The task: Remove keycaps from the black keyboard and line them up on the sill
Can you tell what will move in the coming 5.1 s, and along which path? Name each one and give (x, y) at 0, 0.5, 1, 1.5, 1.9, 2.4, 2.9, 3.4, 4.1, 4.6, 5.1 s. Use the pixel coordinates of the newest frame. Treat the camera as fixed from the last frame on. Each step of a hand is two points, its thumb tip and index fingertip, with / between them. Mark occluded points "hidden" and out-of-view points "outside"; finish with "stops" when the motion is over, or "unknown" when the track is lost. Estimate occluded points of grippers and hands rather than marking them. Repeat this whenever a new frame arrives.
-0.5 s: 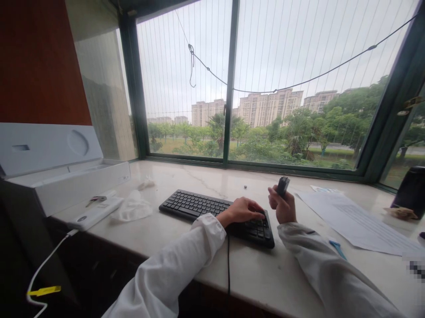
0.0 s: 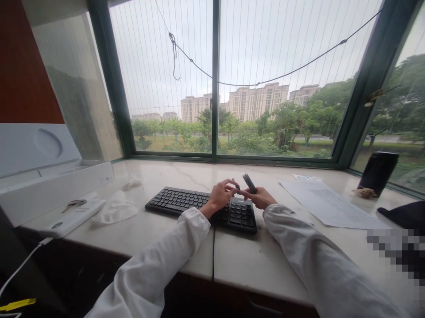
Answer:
dark keycap puller tool: (250, 185) (250, 184) (255, 189) (254, 190) (253, 191) (253, 191) (253, 191) (252, 191) (253, 191) (252, 194) hidden
left hand: (239, 190)/(239, 185) (238, 195)/(237, 187) (233, 186)/(234, 183) (234, 184)/(234, 182) (233, 185)/(233, 182) (233, 185)/(233, 181) (233, 184)/(234, 182) (233, 185)/(234, 181) (232, 184)/(233, 180) (233, 187)/(231, 185) (246, 209)/(243, 203)
right hand: (240, 191)/(244, 199) (245, 190)/(245, 196) (258, 196)/(262, 196) (258, 197)/(261, 196) (259, 198)/(260, 197) (258, 197)/(260, 196) (258, 197)/(260, 197) (258, 197)/(260, 197) (258, 197)/(261, 196) (254, 206)/(255, 209) unknown

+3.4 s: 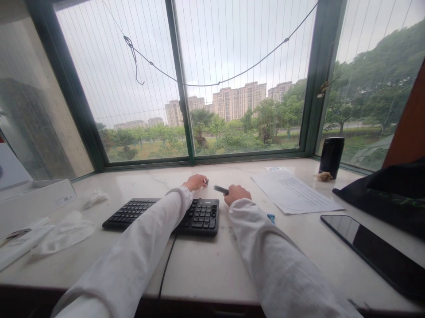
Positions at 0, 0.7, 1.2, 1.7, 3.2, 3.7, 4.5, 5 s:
left hand: (206, 186)/(208, 182) (205, 185)/(206, 181) (199, 188)/(199, 187) (207, 210)/(208, 204) (211, 222)/(211, 213) stops
right hand: (226, 196)/(229, 194) (226, 195)/(230, 194) (221, 205)/(223, 208) unknown

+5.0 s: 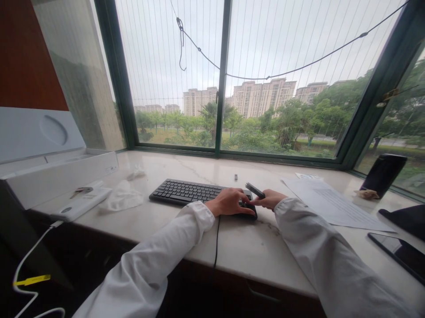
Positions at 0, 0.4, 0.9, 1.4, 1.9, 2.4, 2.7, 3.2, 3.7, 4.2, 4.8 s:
dark keycap puller tool: (256, 191) (256, 191) (255, 191) (257, 193) (254, 200) (273, 175) (275, 181) (257, 190) (261, 191) (272, 187) (264, 179)
left hand: (255, 215)/(250, 206) (253, 215)/(249, 206) (252, 214)/(248, 206) (252, 214)/(249, 206) (247, 213)/(241, 206) (252, 214)/(250, 203) (253, 214)/(250, 205) (252, 213)/(248, 206) (252, 213)/(249, 206) (253, 214)/(251, 205) (251, 203)/(248, 195)
right hand: (249, 204)/(255, 207) (252, 206)/(254, 205) (252, 206)/(253, 204) (254, 208)/(254, 205) (252, 213)/(256, 208) (261, 176)/(264, 187) (263, 176)/(267, 191) (246, 186)/(251, 198) (249, 187)/(253, 199) (259, 181)/(262, 195) (258, 183)/(261, 190)

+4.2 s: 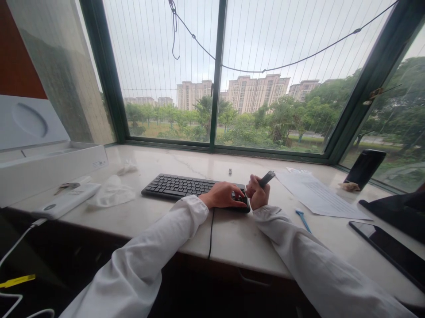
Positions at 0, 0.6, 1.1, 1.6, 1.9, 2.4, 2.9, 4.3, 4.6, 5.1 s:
dark keycap puller tool: (265, 180) (257, 173) (253, 175) (251, 179) (251, 180) (249, 179) (249, 180) (246, 200) (268, 167) (263, 177)
small black keycap: hidden (243, 188) (248, 192) (228, 172) (230, 175) stops
left hand: (246, 207)/(244, 198) (245, 196)/(242, 189) (250, 204)/(248, 195) (229, 178)/(227, 172) (233, 179)/(229, 174) (232, 180)/(229, 176) (232, 180)/(229, 175) (221, 182)/(213, 185) (231, 186)/(229, 188) (242, 199)/(241, 195)
right hand: (253, 175)/(256, 188) (252, 177)/(254, 184) (250, 179)/(252, 183) (252, 184)/(255, 186) (254, 185)/(256, 187) (253, 186)/(255, 187) (252, 185)/(255, 187) (248, 211)/(254, 209) (259, 164)/(262, 177) (254, 169)/(256, 184)

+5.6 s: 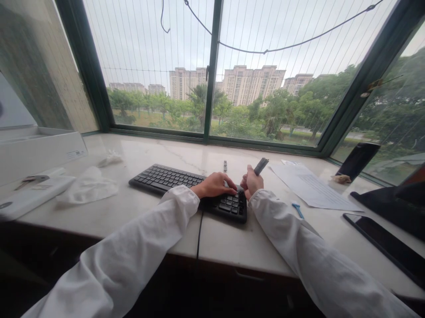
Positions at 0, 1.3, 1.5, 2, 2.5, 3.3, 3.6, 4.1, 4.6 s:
dark keycap puller tool: (260, 168) (246, 169) (249, 169) (259, 161) (240, 169) (240, 172) (243, 176) (242, 177) (240, 179)
small black keycap: hidden hidden hidden (233, 181) (226, 171) (215, 170) (208, 167) (219, 160) (219, 161)
left hand: (237, 194)/(237, 189) (236, 192)/(233, 189) (236, 192)/(234, 188) (235, 182)/(233, 180) (229, 174)/(229, 172) (216, 172)/(216, 170) (210, 169)/(209, 168) (221, 162)/(219, 161) (221, 162)/(220, 161)
right hand: (249, 162)/(251, 175) (233, 169)/(238, 181) (236, 167)/(242, 179) (245, 159)/(248, 170) (231, 174)/(231, 175) (239, 176)/(241, 180) (242, 181)/(247, 185) stops

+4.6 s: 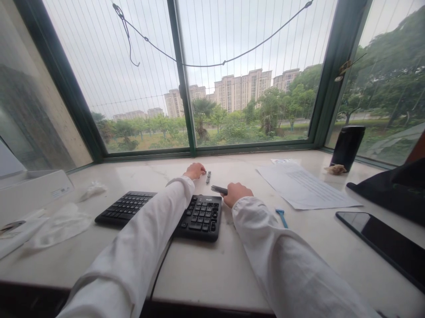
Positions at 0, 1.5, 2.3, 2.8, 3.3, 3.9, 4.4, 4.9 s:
dark keycap puller tool: (220, 190) (220, 187) (233, 172) (228, 175) (224, 175) (221, 177) (217, 175) (208, 185)
left hand: (205, 173)/(205, 173) (197, 181)/(198, 180) (206, 199)/(208, 198) (207, 202)/(209, 201) stops
right hand: (222, 195)/(228, 192) (218, 197)/(224, 202) (222, 165)/(221, 176) (215, 170)/(220, 183) (211, 171)/(217, 183) (207, 173)/(214, 183) (204, 175)/(210, 185) (195, 185)/(201, 194)

